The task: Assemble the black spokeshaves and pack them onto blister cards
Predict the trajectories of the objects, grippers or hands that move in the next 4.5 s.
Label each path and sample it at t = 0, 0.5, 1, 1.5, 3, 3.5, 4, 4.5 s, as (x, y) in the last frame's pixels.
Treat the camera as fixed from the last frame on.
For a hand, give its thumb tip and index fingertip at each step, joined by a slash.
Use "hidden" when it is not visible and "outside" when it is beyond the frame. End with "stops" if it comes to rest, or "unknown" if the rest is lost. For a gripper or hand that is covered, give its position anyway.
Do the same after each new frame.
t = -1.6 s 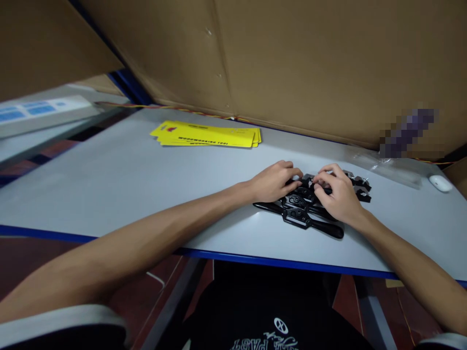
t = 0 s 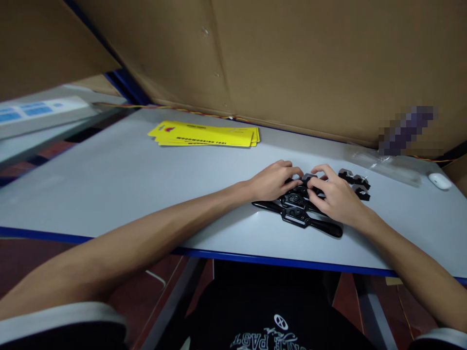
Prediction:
right hand: (310, 190)/(308, 193) (314, 180)/(315, 182) (313, 186)/(303, 186) (316, 180)/(315, 183) (314, 182)/(309, 175) (313, 183)/(307, 175) (311, 180)/(309, 176) (311, 180)/(310, 177)

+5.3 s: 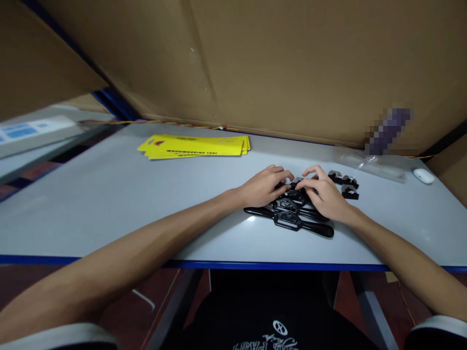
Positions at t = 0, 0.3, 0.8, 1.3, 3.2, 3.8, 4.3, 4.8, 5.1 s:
right hand: (306, 187)/(296, 193) (306, 183)/(296, 175) (301, 187)/(300, 185) (301, 188)/(300, 188) (335, 161)/(333, 168) (322, 177)/(323, 179) (319, 183)/(313, 179) (318, 186)/(312, 177) (321, 177)/(315, 181)

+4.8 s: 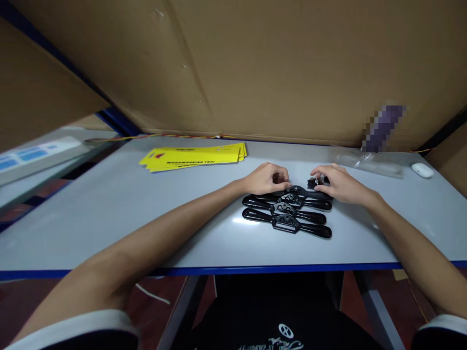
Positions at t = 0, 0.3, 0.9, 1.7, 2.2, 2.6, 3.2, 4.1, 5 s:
slotted steel blade: (314, 182) (315, 182) (316, 182) (312, 184) (310, 187) (310, 188) (308, 172) (297, 186) (298, 185)
right hand: (316, 186)/(309, 179) (318, 178)/(313, 182) (319, 173)/(314, 177) (320, 182)/(319, 177) (318, 192)/(320, 184) (322, 193)/(323, 186) (312, 174)/(311, 175) (308, 181)/(298, 178) (314, 187)/(306, 189)

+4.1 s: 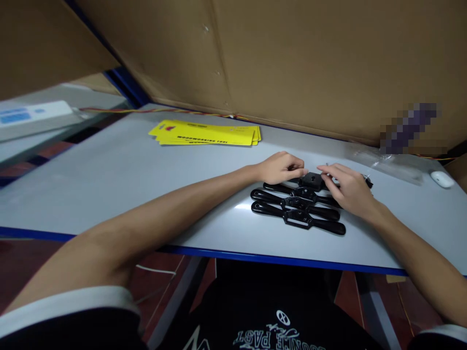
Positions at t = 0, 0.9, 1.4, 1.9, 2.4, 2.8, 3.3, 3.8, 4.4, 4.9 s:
black cap iron: hidden (324, 183) (326, 180) (328, 178) (329, 177) (328, 178) (328, 179) (324, 173) stops
left hand: (307, 172)/(293, 177) (305, 179)/(296, 179) (306, 182)/(297, 180) (306, 184)/(301, 178) (307, 184)/(301, 178) (307, 186)/(304, 176) (309, 175)/(310, 176) (308, 176)/(309, 175) (306, 186)/(309, 177) (304, 186)/(312, 176)
right hand: (325, 176)/(314, 171) (328, 182)/(318, 184) (332, 182)/(318, 179) (329, 178)/(323, 181) (326, 178)/(320, 177) (328, 180)/(323, 179) (329, 180)/(324, 177) (325, 173)/(319, 173) stops

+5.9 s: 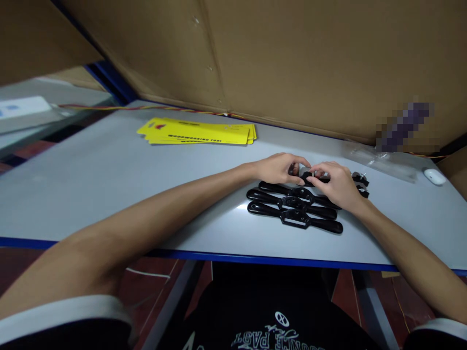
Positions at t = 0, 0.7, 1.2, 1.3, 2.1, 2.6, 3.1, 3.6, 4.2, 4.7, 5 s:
small silver screw: hidden hidden (321, 170) (320, 170) (304, 171) (307, 173) stops
right hand: (309, 178)/(309, 177) (325, 173)/(317, 173) (322, 174)/(316, 179) (324, 173)/(317, 176) (311, 177)/(302, 178) (312, 175)/(306, 178) (312, 174)/(308, 180) (311, 178)/(306, 185) (313, 177)/(308, 179) (310, 177)/(312, 182) (308, 179)/(312, 186)

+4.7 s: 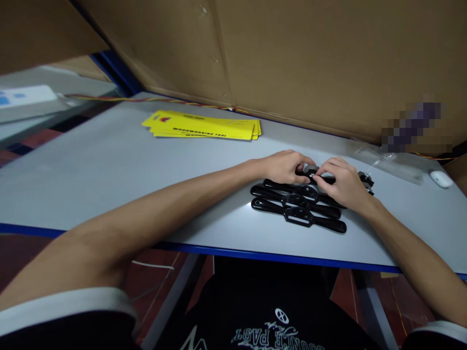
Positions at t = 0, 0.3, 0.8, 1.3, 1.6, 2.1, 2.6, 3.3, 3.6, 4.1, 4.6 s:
right hand: (315, 176)/(317, 180) (313, 178)/(316, 185) (311, 178)/(310, 176) (315, 182)/(318, 184) (316, 179)/(319, 185) (317, 175)/(317, 179) (320, 170)/(321, 176) (317, 176)/(314, 180) (318, 172)/(316, 176) (318, 173)/(318, 179) (315, 174)/(305, 177)

